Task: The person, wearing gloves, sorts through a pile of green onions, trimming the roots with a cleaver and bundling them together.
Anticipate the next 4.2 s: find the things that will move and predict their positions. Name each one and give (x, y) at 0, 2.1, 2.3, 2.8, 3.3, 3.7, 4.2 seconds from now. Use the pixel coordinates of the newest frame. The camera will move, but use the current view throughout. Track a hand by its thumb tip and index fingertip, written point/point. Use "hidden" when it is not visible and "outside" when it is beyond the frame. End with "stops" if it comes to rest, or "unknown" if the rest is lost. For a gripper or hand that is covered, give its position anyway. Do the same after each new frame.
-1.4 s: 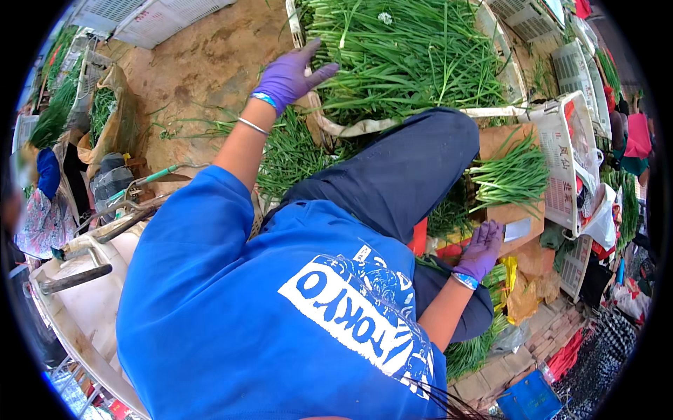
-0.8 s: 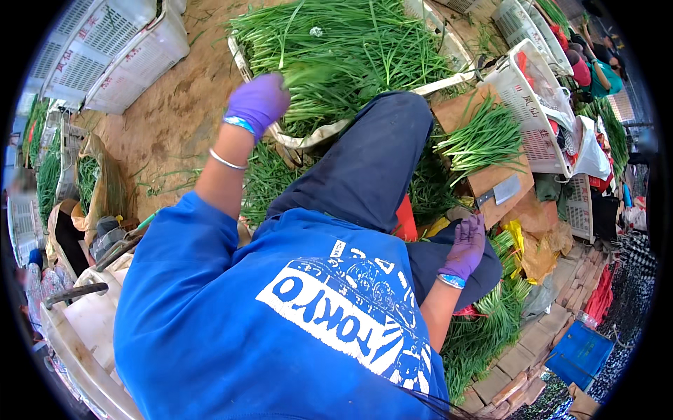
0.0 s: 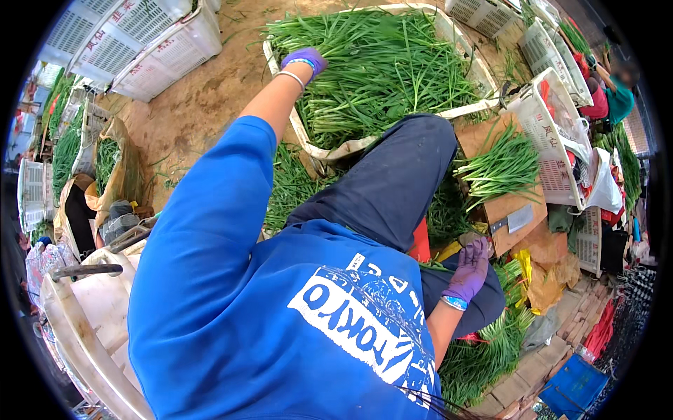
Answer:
small bunch of green onions: (313, 50) (490, 292) (520, 294) (517, 261) (469, 286) (474, 287) (488, 280)
left hand: (325, 63)/(313, 63) (439, 233)/(438, 234) (453, 202)/(457, 202) (469, 197)/(471, 201) (403, 252)/(403, 262) (402, 252)/(403, 258) (419, 244)/(417, 247)
right hand: (486, 254)/(486, 240) (519, 318)/(516, 295) (525, 329)/(529, 313) (523, 285)/(525, 272) (517, 299)/(509, 292) (502, 304)/(496, 302) (522, 294)/(518, 284)

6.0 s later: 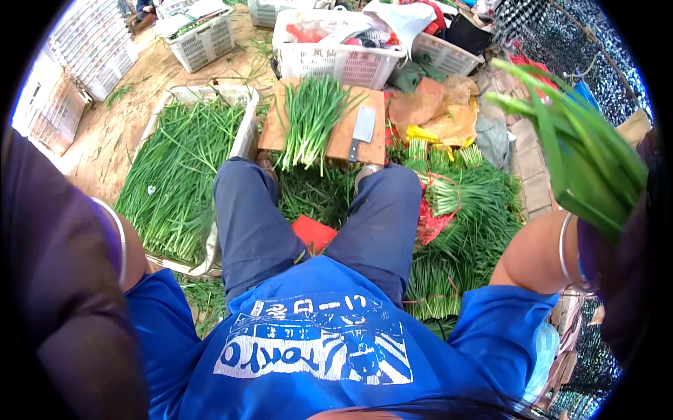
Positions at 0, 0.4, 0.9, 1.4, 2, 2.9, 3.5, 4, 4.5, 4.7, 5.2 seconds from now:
small bunch of green onions: (584, 147) (551, 96) (541, 80) (580, 198) (584, 80) (408, 139) (388, 146) (410, 149) (404, 102) (381, 135) (415, 140)

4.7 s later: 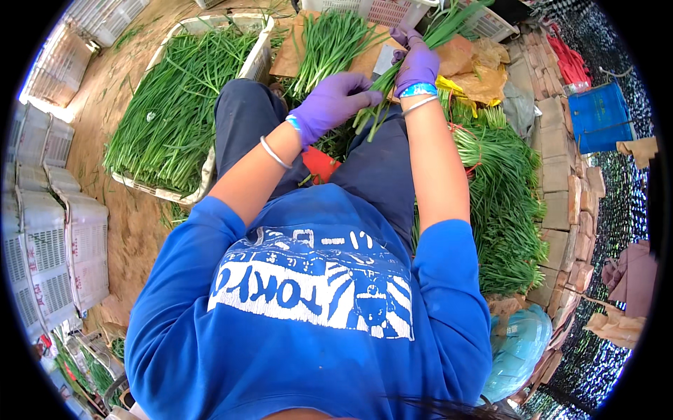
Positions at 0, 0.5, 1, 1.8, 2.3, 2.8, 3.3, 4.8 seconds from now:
small bunch of green onions: (405, 65) (439, 83) (390, 64) (416, 77) (360, 58) (346, 107) (309, 96) (330, 50)
left hand: (378, 97)/(377, 97) (321, 163)/(320, 150) (364, 73)/(368, 75) (319, 130)/(313, 125) (358, 120)/(363, 120) (341, 150)/(348, 148) (324, 128)/(336, 131) (328, 65)/(300, 52)
right hand: (409, 33)/(402, 27) (462, 56)/(460, 58) (427, 42)/(426, 43) (443, 48)/(439, 51) (355, 58)/(351, 59) (336, 141)/(327, 138) (359, 135)/(349, 128) (321, 92)/(311, 93)

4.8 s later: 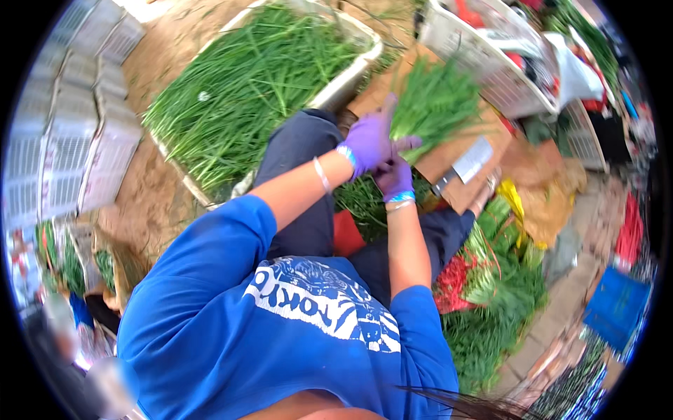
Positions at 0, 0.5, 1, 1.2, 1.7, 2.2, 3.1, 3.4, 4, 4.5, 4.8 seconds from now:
loose green onion leaf: hidden hidden hidden hidden hidden hidden (369, 236) (429, 240) hidden hidden hidden
left hand: (407, 144)/(388, 107) (222, 143)/(196, 112) (270, 97)/(282, 96) (218, 67)/(231, 58) (228, 71)/(244, 66) (313, 93)/(327, 94) (280, 106)/(317, 100) (299, 78)/(312, 76) (295, 97)/(329, 91) (275, 89)/(289, 70) (327, 53)/(318, 45)
right hand: (391, 148)/(380, 144) (367, 183)/(349, 186) (380, 199)/(364, 196) (370, 200)/(354, 197) (369, 198)/(353, 196) (384, 205)/(369, 200) (393, 214)/(378, 207) (453, 227)/(446, 216) (426, 216)/(429, 205) (385, 224)/(402, 199) (367, 240)/(373, 237)

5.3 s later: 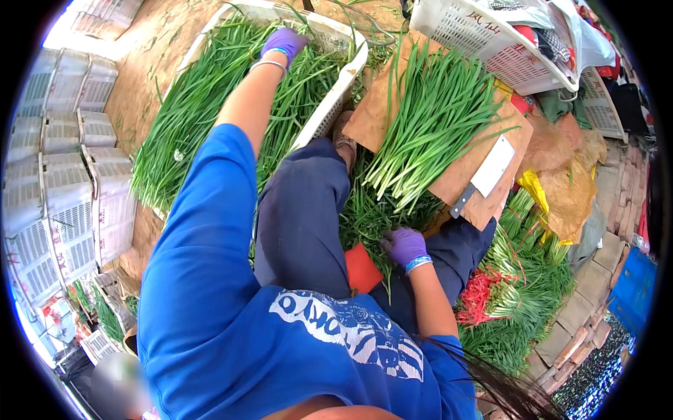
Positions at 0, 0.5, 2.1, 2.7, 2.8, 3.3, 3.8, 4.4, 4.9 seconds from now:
small bunch of green onions: hidden hidden (127, 172) (354, 415) (374, 404) (406, 346) (469, 345) (496, 369) (530, 314)
left hand: (307, 40)/(296, 38) (276, 150)/(296, 110) (79, 147)/(111, 93) (278, 415)/(300, 419) (261, 400)/(283, 407) (203, 385)/(331, 350) outside (390, 345)/(407, 342) (350, 305)/(355, 318)
right hand: (385, 245)/(389, 238) (393, 250)/(396, 233) (395, 292)/(403, 269) outside/(460, 360) (474, 409)/(486, 353) (483, 379)/(467, 359) (445, 338)/(443, 324) (555, 368)/(539, 352) (577, 337)/(568, 317)

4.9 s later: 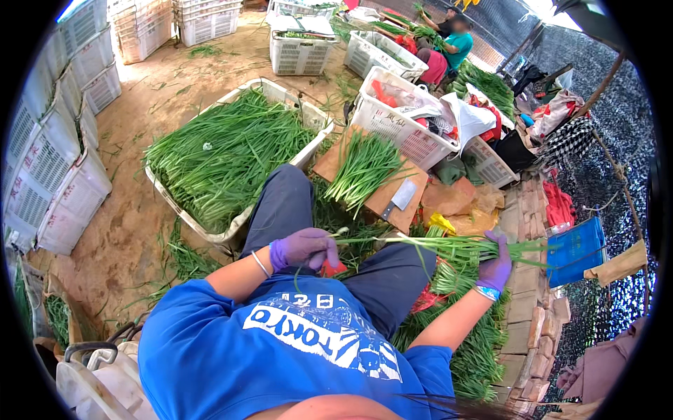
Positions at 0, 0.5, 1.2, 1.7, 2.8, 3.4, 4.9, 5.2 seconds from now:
small bunch of green onions: (463, 248) (470, 220) (411, 191) (408, 206) (420, 235) (423, 248) (342, 181) (354, 168)
left hand: (333, 244)/(336, 264) (337, 282)/(353, 241) (374, 195)/(389, 185) (363, 199)/(374, 204) (350, 240)/(361, 213) (321, 176)/(342, 176) (361, 194)/(382, 194) (361, 214)/(372, 204)
right hand: (507, 236)/(491, 233) (517, 231)/(502, 218) (475, 208)/(454, 189) (459, 220)/(442, 198) (475, 256)/(470, 236) (471, 265)/(460, 241) (356, 223)/(346, 217) (352, 221)/(344, 221)

